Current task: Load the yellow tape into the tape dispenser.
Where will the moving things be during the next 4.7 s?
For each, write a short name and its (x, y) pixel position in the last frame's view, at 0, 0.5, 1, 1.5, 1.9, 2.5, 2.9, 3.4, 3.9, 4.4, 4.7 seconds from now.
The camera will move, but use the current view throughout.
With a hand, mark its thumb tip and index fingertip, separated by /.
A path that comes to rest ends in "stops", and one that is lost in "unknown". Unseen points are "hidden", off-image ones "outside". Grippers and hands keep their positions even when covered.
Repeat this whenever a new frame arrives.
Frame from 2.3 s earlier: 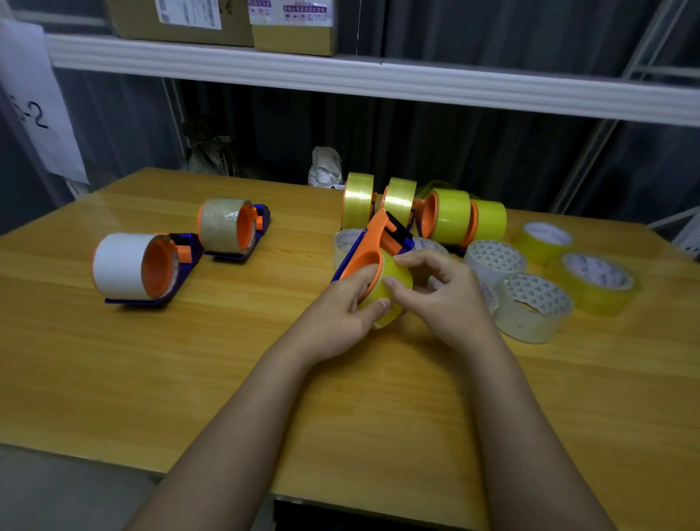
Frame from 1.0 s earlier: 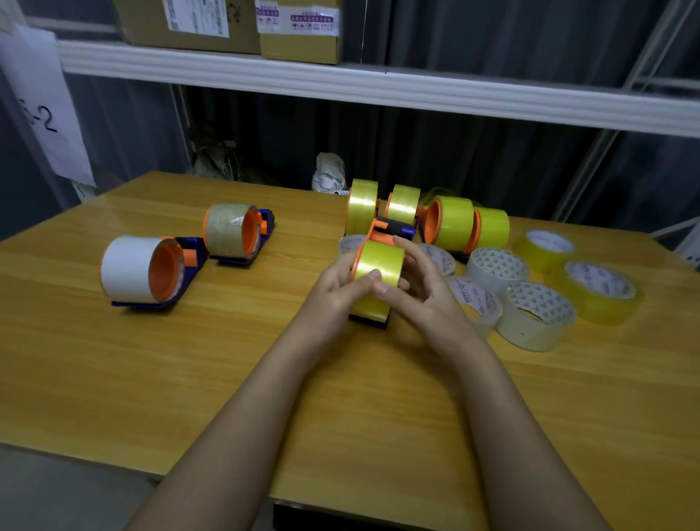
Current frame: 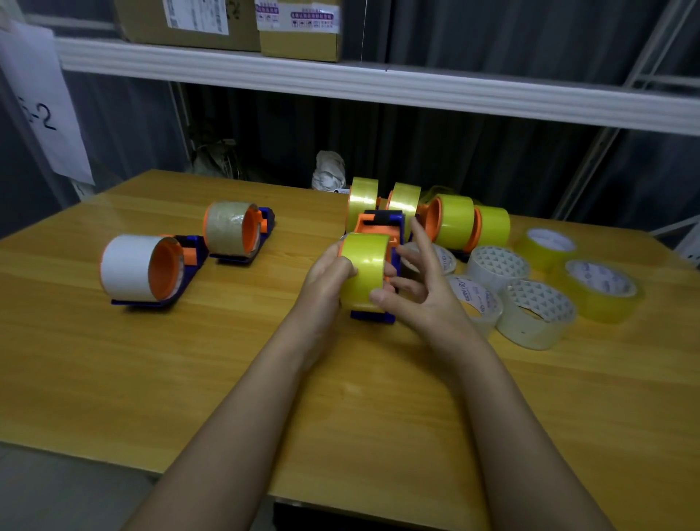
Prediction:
left hand: (357, 270)/(378, 244) (354, 269)/(378, 245) (361, 274)/(386, 246) (363, 263)/(384, 246) (355, 269)/(383, 247) (352, 265)/(383, 247) (358, 232)/(387, 250) (389, 283)/(381, 239) (398, 294)/(393, 251) (392, 296)/(394, 254) (396, 295)/(400, 253)
right hand: (365, 294)/(409, 215) (365, 291)/(395, 225) (379, 273)/(390, 240) (381, 271)/(390, 242) (381, 268)/(392, 240) (380, 269)/(393, 238) (379, 270)/(391, 239) (405, 247)/(411, 225) (381, 272)/(378, 264) (386, 269)/(382, 266) (389, 264)/(385, 265)

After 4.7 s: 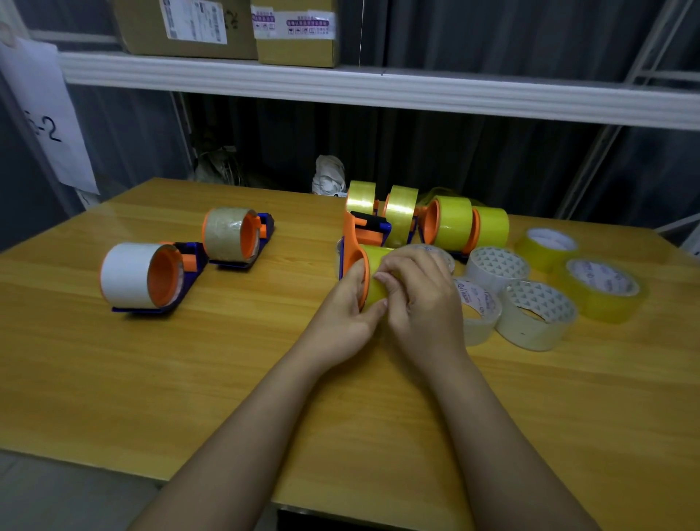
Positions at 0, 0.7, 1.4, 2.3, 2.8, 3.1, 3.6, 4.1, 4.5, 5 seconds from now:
orange and blue tape dispenser with yellow tape: (367, 265) (381, 276) (382, 283) (376, 292) (370, 280) (368, 272) (368, 274) (375, 280) (378, 280) (375, 272)
left hand: (392, 298)/(396, 256) (403, 302)/(406, 264) (404, 300)/(409, 269) (379, 257)/(360, 306) (352, 252)/(334, 305) (353, 253)/(347, 300) (357, 257)/(346, 303) (358, 258)/(349, 299) (387, 289)/(352, 299) (383, 289)/(378, 285)
right hand: (385, 267)/(381, 268) (411, 252)/(403, 254) (403, 262)/(398, 266) (411, 257)/(404, 266) (404, 248)/(389, 258) (381, 264)/(378, 264) (382, 269)/(378, 265) (403, 257)/(404, 257) (413, 255)/(415, 258) (390, 263)/(390, 265)

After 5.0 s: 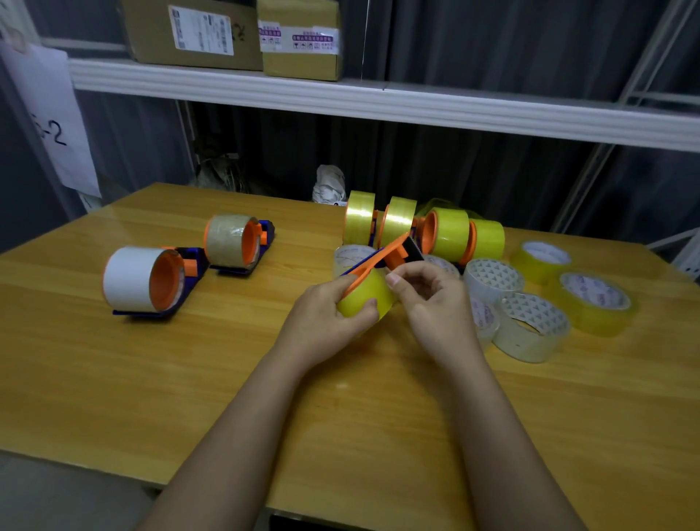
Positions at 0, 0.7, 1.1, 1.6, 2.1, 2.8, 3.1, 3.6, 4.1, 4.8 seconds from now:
orange and blue tape dispenser with yellow tape: (373, 281) (376, 291) (371, 287) (363, 279) (359, 281) (354, 271) (354, 268) (356, 273) (357, 276) (360, 281)
left hand: (380, 297)/(375, 293) (383, 296)/(375, 293) (387, 284)/(367, 285) (346, 265)/(342, 272) (363, 281)/(346, 278) (347, 268)/(338, 267) (347, 263)/(337, 264) (345, 264)/(337, 264) (346, 268)/(339, 269) (352, 269)/(344, 272)
right hand: (388, 272)/(388, 275) (439, 262)/(439, 264) (423, 261)/(426, 264) (415, 266)/(415, 270) (412, 265)/(413, 269) (420, 268)/(421, 270) (421, 275)/(419, 279) (429, 266)/(428, 270) (431, 260)/(431, 260) (430, 255)/(434, 260)

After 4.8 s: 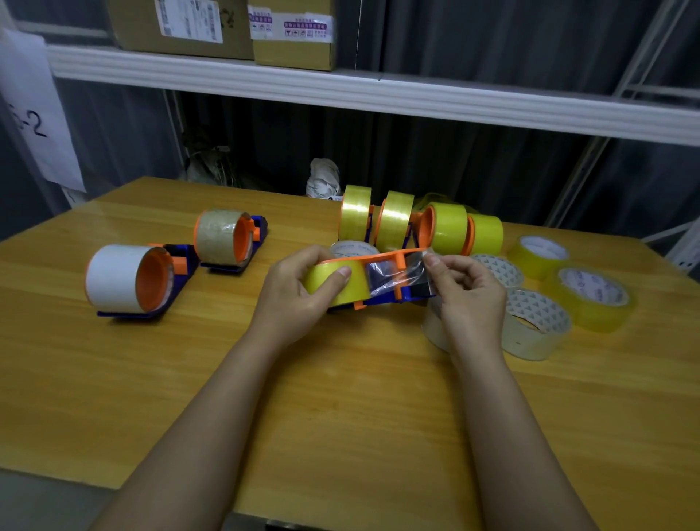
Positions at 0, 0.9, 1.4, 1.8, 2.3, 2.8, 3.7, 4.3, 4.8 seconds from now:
orange and blue tape dispenser with yellow tape: (358, 279) (354, 275) (350, 278) (349, 278) (339, 276) (335, 274) stops
left hand: (350, 268)/(342, 271) (341, 261)/(335, 265) (322, 256)/(330, 253) (322, 257)/(325, 262) (324, 252)/(323, 254) (331, 254)/(317, 259) (312, 243)/(304, 258) (317, 245)/(308, 258) (318, 244)/(311, 256)
right hand: (430, 252)/(434, 257) (430, 263)/(431, 263) (438, 262)/(436, 262) (427, 255)/(424, 253) (418, 267)/(413, 269) (414, 260)/(408, 266) (409, 256)/(400, 255) (402, 261)/(399, 258) (400, 262)/(391, 257)

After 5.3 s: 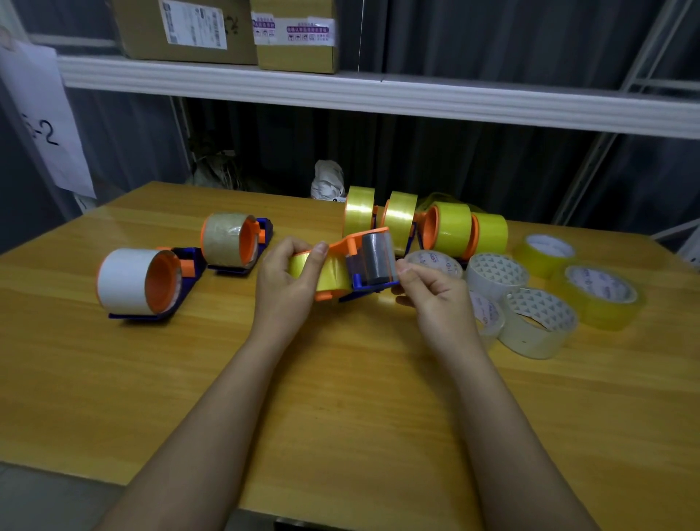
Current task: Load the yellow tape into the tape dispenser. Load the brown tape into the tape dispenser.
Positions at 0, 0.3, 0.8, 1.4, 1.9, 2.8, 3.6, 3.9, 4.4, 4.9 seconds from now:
orange and blue tape dispenser with yellow tape: (339, 269) (339, 271) (337, 270) (346, 269) (373, 249) (300, 227) (319, 218) stops
orange and blue tape dispenser: (249, 244) (249, 244) (249, 244) (249, 244) (249, 244) (249, 244) (249, 244) (211, 240) (256, 246) (274, 246)
brownish translucent tape roll: (226, 240) (226, 240) (226, 240) (226, 240) (226, 240) (226, 240) (226, 240) (214, 234) (244, 232) (240, 215)
left hand: (323, 241)/(318, 258) (323, 243)/(322, 261) (318, 237)/(321, 259) (311, 229)/(324, 247) (347, 255)/(356, 243) (280, 188)/(285, 213) (311, 181)/(300, 199) (267, 200)/(245, 187) (250, 223)/(230, 201) (238, 208)/(273, 171)
right hand: (398, 262)/(382, 264) (417, 251)/(407, 240) (398, 258)/(395, 229) (353, 298)/(389, 234) (356, 285)/(418, 234) (351, 239)/(341, 233) (345, 207)/(348, 180) (317, 218)/(317, 197) (296, 254)/(290, 238) (264, 249)/(281, 181)

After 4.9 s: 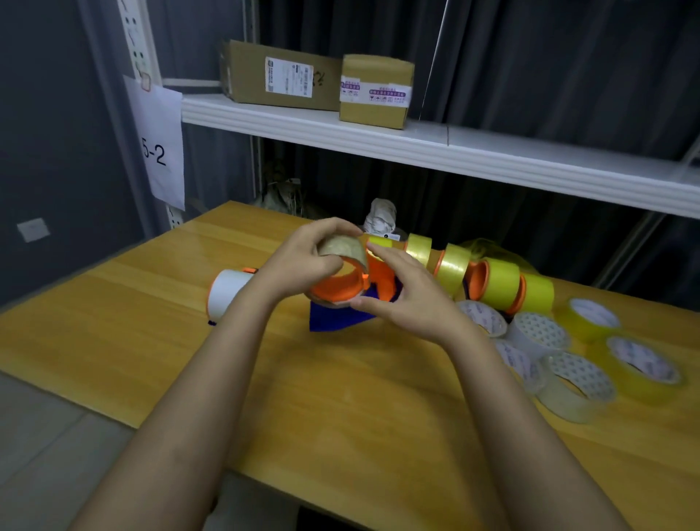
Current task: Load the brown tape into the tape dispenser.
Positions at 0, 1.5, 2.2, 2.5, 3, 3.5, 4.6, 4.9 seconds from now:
orange and blue tape dispenser: (355, 293) (416, 349) (420, 350) (417, 348) (415, 347) (417, 351) (418, 330) (412, 330)
brownish translucent tape roll: (338, 269) (404, 332) (407, 331) (406, 331) (405, 333) (404, 341) (432, 340) (428, 335)
left hand: (336, 262)/(364, 234) (395, 313)/(396, 299) (428, 340)/(407, 293) (431, 338)/(409, 294) (422, 334)/(406, 295) (399, 293)/(403, 295) (419, 305)/(438, 312) (401, 291)/(426, 305)
right hand: (350, 296)/(366, 240) (418, 341)/(428, 307) (428, 343)/(431, 309) (422, 344)/(431, 308) (414, 345)/(427, 315) (417, 348)/(429, 309) (418, 332)/(443, 306) (402, 344)/(441, 296)

